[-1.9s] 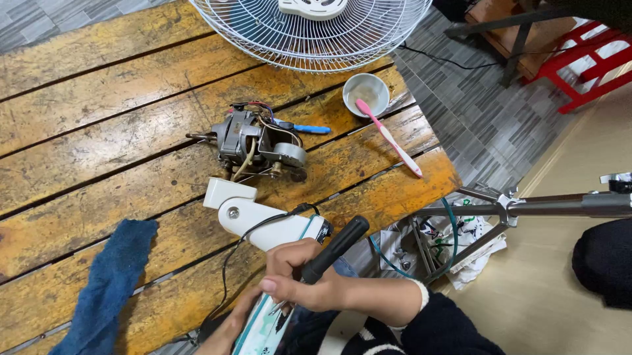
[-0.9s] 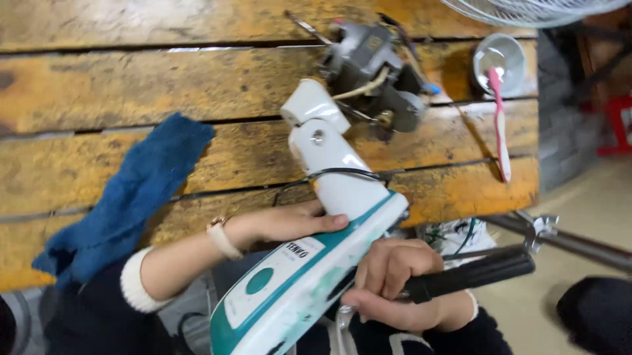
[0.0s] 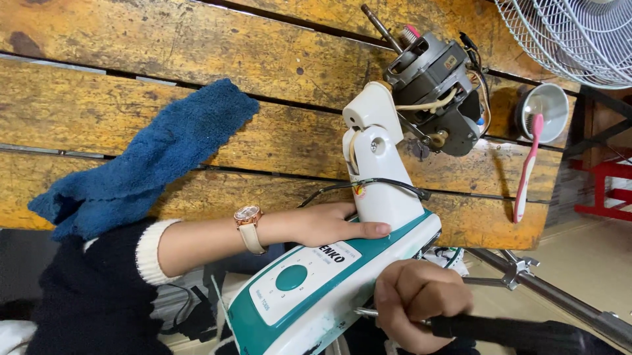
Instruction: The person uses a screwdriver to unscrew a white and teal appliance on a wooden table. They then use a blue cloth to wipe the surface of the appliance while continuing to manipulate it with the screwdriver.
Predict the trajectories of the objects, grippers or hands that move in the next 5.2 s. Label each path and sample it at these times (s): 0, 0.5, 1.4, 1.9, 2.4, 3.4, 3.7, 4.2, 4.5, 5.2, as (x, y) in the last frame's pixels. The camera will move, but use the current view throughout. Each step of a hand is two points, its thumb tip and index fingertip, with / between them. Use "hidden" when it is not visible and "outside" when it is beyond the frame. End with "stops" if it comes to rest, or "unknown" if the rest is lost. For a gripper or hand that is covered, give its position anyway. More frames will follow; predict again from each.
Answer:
black-handled screwdriver: (469, 328) (464, 331) (465, 325) (468, 329) (469, 320) (486, 315) (470, 318) (469, 313) (465, 320) (467, 312)
right hand: (376, 286)/(424, 315) (375, 283)/(419, 316) (375, 285)/(419, 316) (380, 278)/(424, 313) (380, 279)/(429, 310) (407, 282)/(439, 306) (380, 276)/(426, 305) (379, 277)/(426, 303) (378, 278)/(420, 306) (380, 274)/(424, 301)

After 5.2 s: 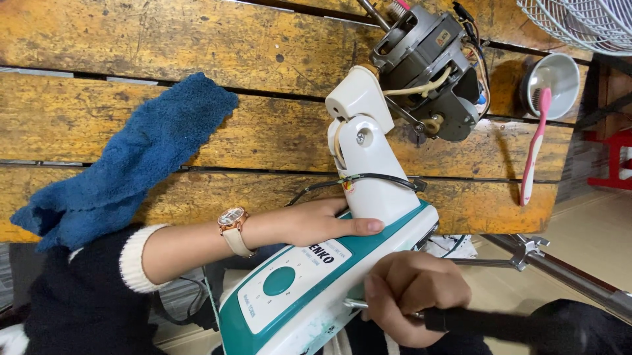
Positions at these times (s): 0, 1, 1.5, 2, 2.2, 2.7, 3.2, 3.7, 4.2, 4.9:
black-handled screwdriver: (459, 320) (459, 342) outside outside outside (508, 304) (407, 307) (327, 293) (301, 278) (307, 280)
white and teal fan body: (344, 250) (344, 249) (342, 251) (342, 251) (341, 251) (342, 255) (322, 271) (257, 254) (262, 237) (268, 223)
blue cloth: (128, 162) (128, 162) (128, 162) (128, 162) (128, 162) (128, 162) (128, 162) (116, 152) (211, 266) (211, 243)
left hand: (378, 222)/(375, 210) (377, 221)/(374, 210) (375, 223)/(372, 214) (373, 224)/(373, 214) (372, 224)/(372, 215) (379, 229)/(372, 209) (233, 268)/(251, 246) (127, 128)/(118, 110) (201, 320)/(190, 308) (179, 312)/(182, 254)
right hand: (367, 280)/(413, 309) (407, 297)/(427, 319) (370, 294)/(410, 335) (378, 293)/(412, 332) (372, 292)/(409, 334) (540, 303)/(450, 265) (396, 268)/(374, 248) (306, 236)/(303, 222) (273, 219)/(288, 216) (283, 218)/(289, 217)

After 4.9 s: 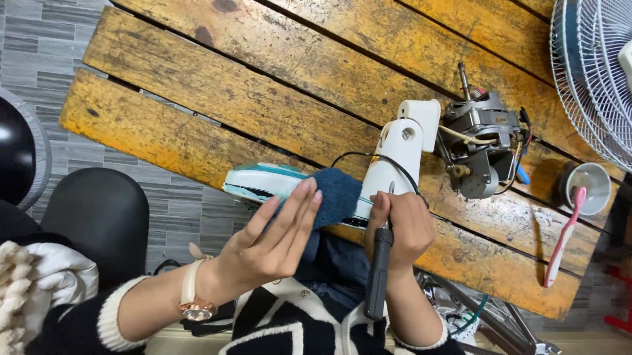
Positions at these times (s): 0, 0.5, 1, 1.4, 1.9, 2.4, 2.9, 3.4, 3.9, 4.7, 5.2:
black-handled screwdriver: (382, 251) (384, 253) (385, 255) (386, 256) (381, 257) (382, 254) (379, 256) (378, 258) (422, 288) (411, 287) (412, 286)
white and teal fan body: (365, 200) (344, 206) (337, 203) (337, 204) (337, 206) (340, 209) (361, 213) (367, 210) (361, 231) (380, 238) (368, 237)
blue cloth: (321, 200) (284, 191) (25, 117) (209, 145) (268, 195) (261, 197) (290, 206) (294, 208) (164, 151) (278, 192) (277, 192)
left hand: (310, 226)/(320, 191) (266, 209)/(270, 181) outside (196, 151)/(195, 155) (260, 199)/(291, 174) (278, 195)/(289, 186) (323, 208)/(299, 192) (330, 208)/(308, 194) (83, 88)/(72, 100) (343, 246)/(347, 236) (303, 246)/(317, 252)
right hand: (385, 196)/(378, 203) (386, 198)/(382, 210) (387, 202)/(381, 210) (387, 203)/(381, 210) (379, 203)/(378, 210) (383, 200)/(381, 211) (383, 201)/(380, 214) (383, 202)/(379, 215) (423, 229)/(407, 235) (410, 227)/(404, 237) (410, 228)/(402, 235)

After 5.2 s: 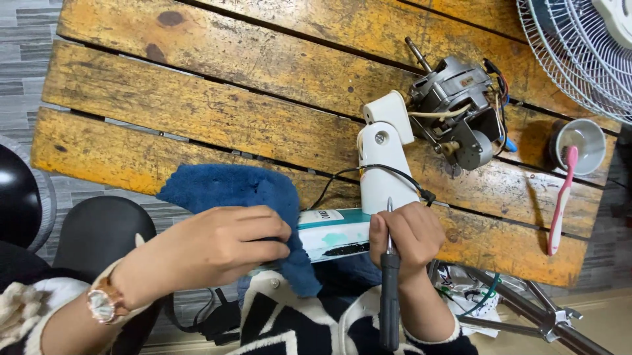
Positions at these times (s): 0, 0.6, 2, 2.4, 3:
black-handled screwdriver: (390, 274) (394, 280) (402, 281) stops
white and teal fan body: (341, 230) (368, 229) (378, 232) (380, 233) (389, 235)
blue cloth: (247, 197) (264, 203) hidden (215, 198) (283, 211)
right hand: (379, 214)/(377, 223) (386, 218)/(385, 225) (394, 221)/(398, 235) (396, 224)/(400, 238) (400, 225)/(402, 239)

